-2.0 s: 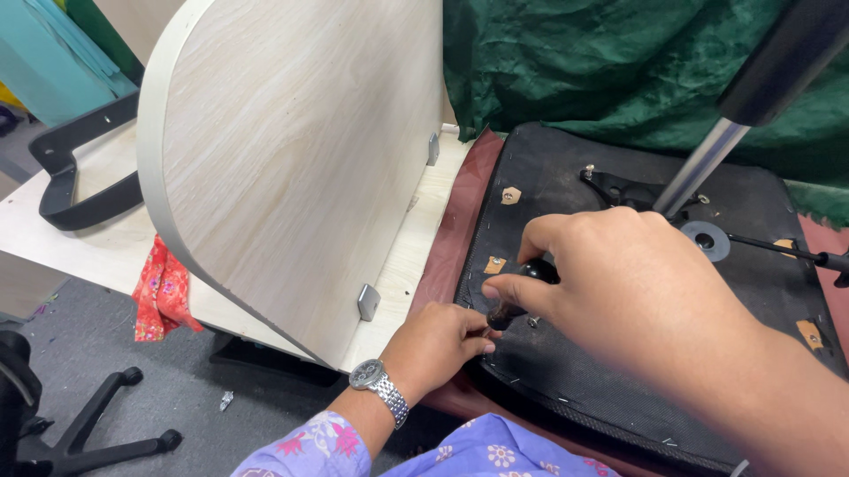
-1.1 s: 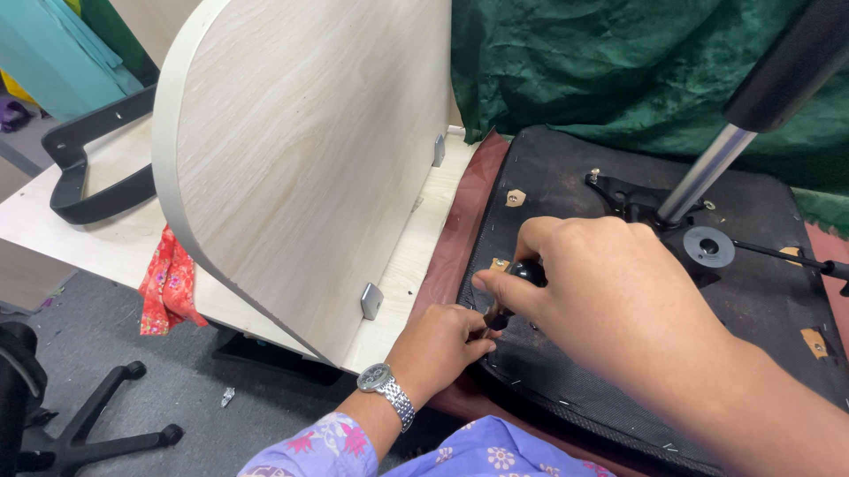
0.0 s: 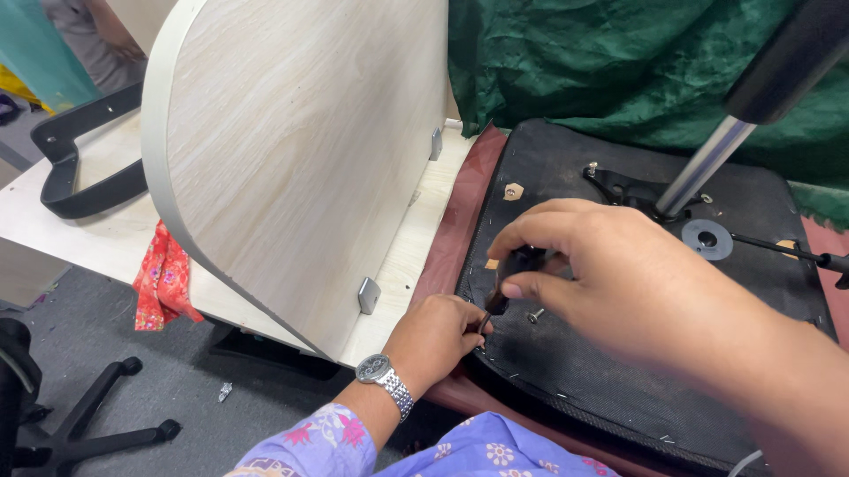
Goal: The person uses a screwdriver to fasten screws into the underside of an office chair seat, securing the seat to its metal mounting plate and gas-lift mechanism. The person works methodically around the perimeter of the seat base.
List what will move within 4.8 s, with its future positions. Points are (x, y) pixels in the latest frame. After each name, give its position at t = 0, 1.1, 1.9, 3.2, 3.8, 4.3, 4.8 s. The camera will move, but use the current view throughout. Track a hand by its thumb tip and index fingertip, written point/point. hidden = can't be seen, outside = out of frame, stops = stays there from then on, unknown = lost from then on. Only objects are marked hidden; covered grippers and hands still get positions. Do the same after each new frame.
right hand: (506, 286)/(491, 253) (534, 286)/(504, 266) (484, 259)/(506, 226) (482, 288)/(485, 259) (505, 299)/(497, 261) (479, 265)/(567, 278) (531, 267)/(529, 241)

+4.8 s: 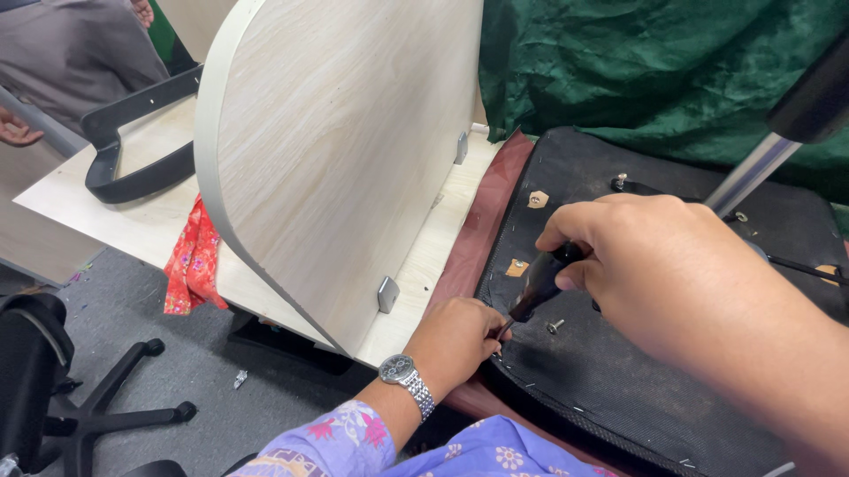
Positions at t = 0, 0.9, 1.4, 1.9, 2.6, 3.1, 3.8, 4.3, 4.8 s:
black-handled screwdriver: (536, 288) (542, 297) (523, 289) (518, 285) (534, 295) (544, 299) (533, 292) (540, 297) (626, 308)
left hand: (499, 346)/(502, 338) (501, 344)/(503, 334) (502, 343)/(498, 339) (500, 344)/(498, 340) (500, 344)/(499, 343) (497, 344)/(504, 342) (526, 337)/(501, 343) (525, 344)/(498, 347) (543, 343)/(540, 329)
right hand: (562, 279)/(559, 252) (524, 290)/(542, 238) (533, 294)/(535, 258) (539, 283)/(503, 226) (528, 283)/(583, 278) (529, 285)/(522, 226) (552, 291)/(539, 264) (541, 303)/(546, 264) (646, 302)/(650, 280)

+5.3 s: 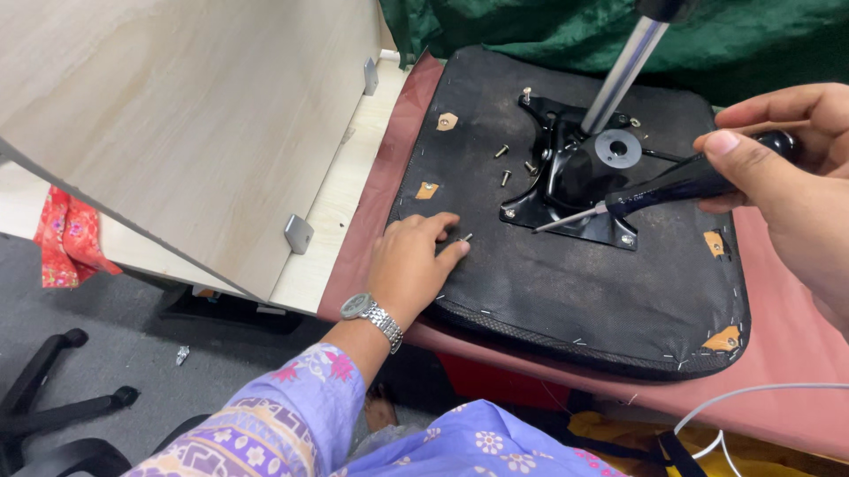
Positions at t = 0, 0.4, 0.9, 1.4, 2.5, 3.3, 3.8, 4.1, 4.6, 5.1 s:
black-handled screwdriver: (670, 187) (660, 197) (641, 172) (649, 173) (691, 172) outside outside outside outside outside
silver screw: (466, 238) (480, 256) (499, 277) (517, 299) (508, 274) (574, 260) (652, 238) (703, 230) (735, 234) (733, 235)
left hand: (460, 248)/(452, 227) (476, 258)/(478, 253) (487, 244)/(483, 245) (529, 324)/(521, 302) (523, 292)/(514, 273) (592, 268)/(579, 258) (661, 250)/(656, 236) (703, 240)/(710, 223) (733, 233)/(736, 228) (735, 234)/(736, 230)
right hand: (722, 132)/(737, 115) (696, 149)/(709, 130) (665, 123)/(686, 98) (698, 102)/(692, 91) (674, 174)/(767, 100) outside outside outside outside outside

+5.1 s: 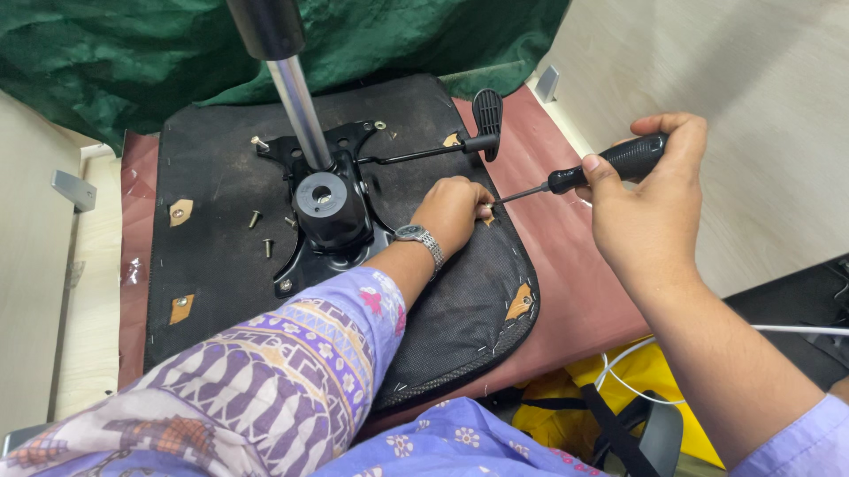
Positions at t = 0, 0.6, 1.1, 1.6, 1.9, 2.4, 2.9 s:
black-handled screwdriver: (593, 170) (561, 153) (528, 135) (516, 128) (506, 132) (517, 131) (521, 132)
right hand: (593, 161)/(644, 129) (556, 147)/(599, 101) (499, 132)/(535, 73) (500, 124)/(527, 77) (508, 126)/(498, 73) (515, 121)/(517, 73) (523, 118)/(520, 74)

